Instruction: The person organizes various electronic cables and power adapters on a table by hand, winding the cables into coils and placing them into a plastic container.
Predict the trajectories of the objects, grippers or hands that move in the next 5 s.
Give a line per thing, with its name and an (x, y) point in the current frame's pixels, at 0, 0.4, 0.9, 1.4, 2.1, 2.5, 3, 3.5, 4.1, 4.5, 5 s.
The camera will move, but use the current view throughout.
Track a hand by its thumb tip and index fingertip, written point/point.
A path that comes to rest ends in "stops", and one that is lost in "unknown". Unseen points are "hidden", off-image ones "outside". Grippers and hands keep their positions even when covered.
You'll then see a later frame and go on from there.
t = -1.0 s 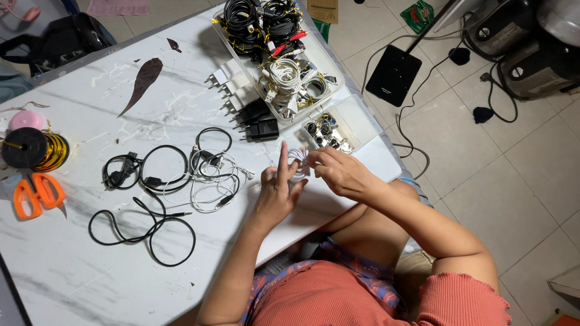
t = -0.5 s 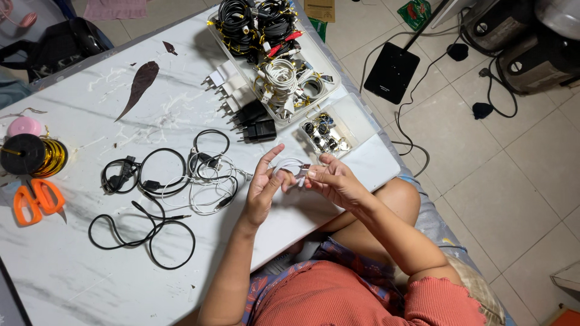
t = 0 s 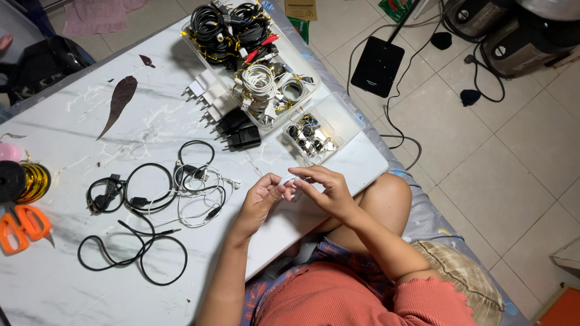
coiled white cable: (288, 187) (285, 182) (275, 173) (277, 173) stops
left hand: (283, 189)/(288, 188) (271, 180)/(279, 173) (262, 172)/(271, 170) (263, 173)/(272, 170) (266, 173)/(274, 169) (267, 174)/(274, 168) (270, 175)/(275, 168) stops
right hand: (298, 185)/(292, 169) (308, 173)/(303, 160) (301, 137)/(295, 130) (328, 140)/(326, 134) (330, 129)/(330, 124) (308, 148)/(304, 140) (322, 129)/(322, 120) (323, 142)/(324, 136) (322, 132)/(321, 126) (322, 143)/(326, 136) (323, 136)/(326, 130)

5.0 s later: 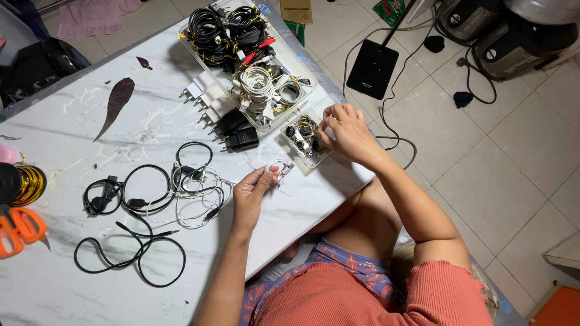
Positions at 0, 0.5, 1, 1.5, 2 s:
gold twist tie: hidden (306, 140) (277, 169) (277, 176) (283, 169)
right hand: (320, 136)/(323, 130) (311, 143)/(309, 133) (281, 177)/(279, 156) (284, 182)/(284, 174) (296, 168)/(298, 162)

